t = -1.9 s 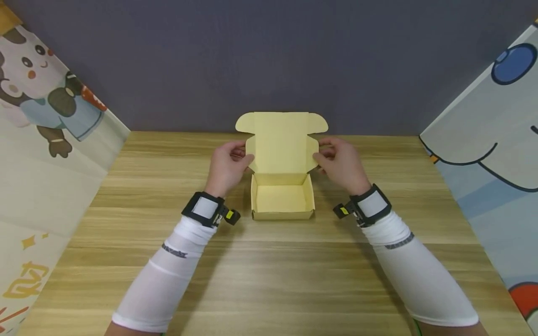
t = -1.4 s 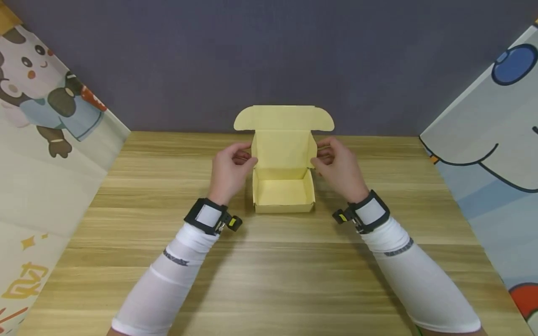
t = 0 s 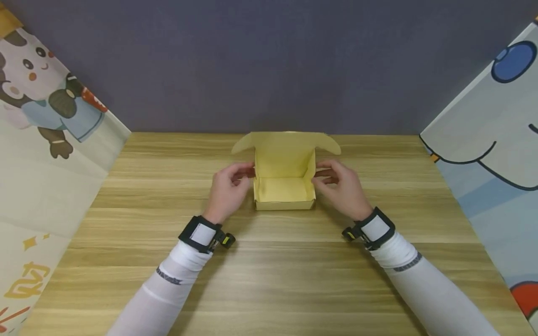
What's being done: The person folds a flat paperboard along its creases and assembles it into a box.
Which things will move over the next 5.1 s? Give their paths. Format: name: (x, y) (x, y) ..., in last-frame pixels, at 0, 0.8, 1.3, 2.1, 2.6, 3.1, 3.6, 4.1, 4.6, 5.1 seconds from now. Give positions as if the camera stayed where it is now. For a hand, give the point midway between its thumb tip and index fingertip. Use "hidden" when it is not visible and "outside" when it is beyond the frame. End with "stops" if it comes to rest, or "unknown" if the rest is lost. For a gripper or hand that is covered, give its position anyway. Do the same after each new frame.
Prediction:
yellow cardboard box: (284, 174) (285, 188) (284, 188) (285, 188) (285, 189) (284, 189) (284, 188) (283, 187) (283, 185) (284, 177)
left hand: (252, 172) (245, 167) (254, 166) (258, 176) (258, 180) (259, 180) (258, 179) (258, 178) (257, 183) (256, 175)
right hand: (317, 173) (328, 173) (322, 166) (318, 177) (319, 179) (315, 181) (312, 180) (311, 179) (314, 183) (319, 175)

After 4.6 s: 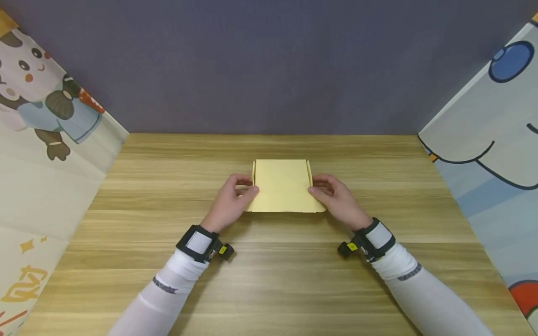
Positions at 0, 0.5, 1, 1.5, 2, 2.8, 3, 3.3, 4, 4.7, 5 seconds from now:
yellow cardboard box: (282, 186) (283, 178) (284, 169) (283, 177) (282, 184) (278, 182) (277, 182) (274, 184) (279, 186) stops
left hand: (256, 184) (255, 176) (252, 169) (243, 162) (242, 167) (235, 165) (236, 162) (241, 161) (247, 162) (248, 168) (247, 171)
right hand: (313, 184) (318, 175) (319, 165) (321, 162) (316, 163) (321, 160) (319, 158) (315, 158) (313, 162) (312, 166) (313, 169)

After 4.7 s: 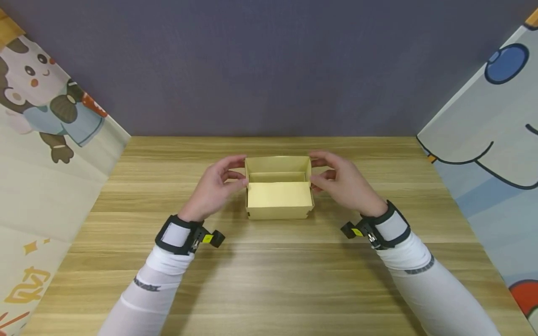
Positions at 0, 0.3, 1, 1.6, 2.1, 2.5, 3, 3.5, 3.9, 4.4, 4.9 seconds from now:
left hand: (249, 170) (248, 172) (249, 172) (250, 175) (255, 185) (254, 177) (254, 172) (257, 169) (253, 160) (252, 167) (252, 171)
right hand: (312, 167) (312, 170) (312, 169) (313, 173) (313, 183) (312, 176) (312, 172) (309, 171) (312, 160) (313, 163) (311, 169)

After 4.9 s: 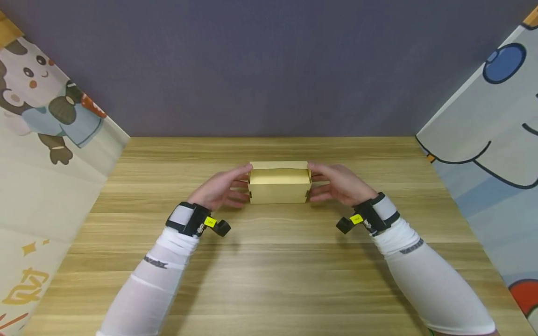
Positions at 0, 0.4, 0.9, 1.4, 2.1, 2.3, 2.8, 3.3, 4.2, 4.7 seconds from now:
yellow cardboard box: (280, 182) (279, 183) (279, 183) (279, 183) (279, 184) (279, 184) (278, 180) (278, 182) (278, 193) (278, 193)
left hand: (251, 171) (252, 177) (251, 181) (250, 181) (251, 183) (252, 183) (250, 170) (252, 179) (254, 189) (254, 189)
right hand: (310, 169) (312, 175) (312, 176) (311, 176) (311, 178) (310, 178) (312, 171) (308, 175) (306, 189) (306, 190)

